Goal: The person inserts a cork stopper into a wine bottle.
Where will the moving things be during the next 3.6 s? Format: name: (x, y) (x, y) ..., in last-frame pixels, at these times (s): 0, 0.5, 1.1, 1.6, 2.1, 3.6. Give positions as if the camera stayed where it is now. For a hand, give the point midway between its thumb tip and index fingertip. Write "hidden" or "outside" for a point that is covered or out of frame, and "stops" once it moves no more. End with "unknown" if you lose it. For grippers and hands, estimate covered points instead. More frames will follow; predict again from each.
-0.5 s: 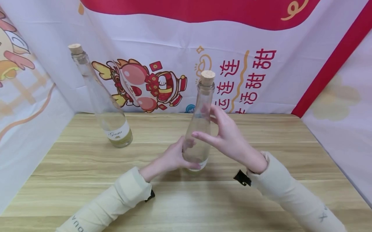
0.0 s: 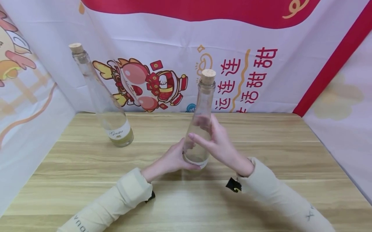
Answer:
clear glass wine bottle with white label: (200, 128) (220, 124) (275, 116) (311, 118) (337, 126) (323, 147)
tan cork stopper: (208, 77) (237, 72) (320, 55) outside hidden hidden
left hand: (195, 154) (209, 153) (252, 145) (282, 145) (301, 153) (245, 117)
right hand: (190, 126) (211, 121) (263, 109) (296, 111) (327, 114) (355, 95)

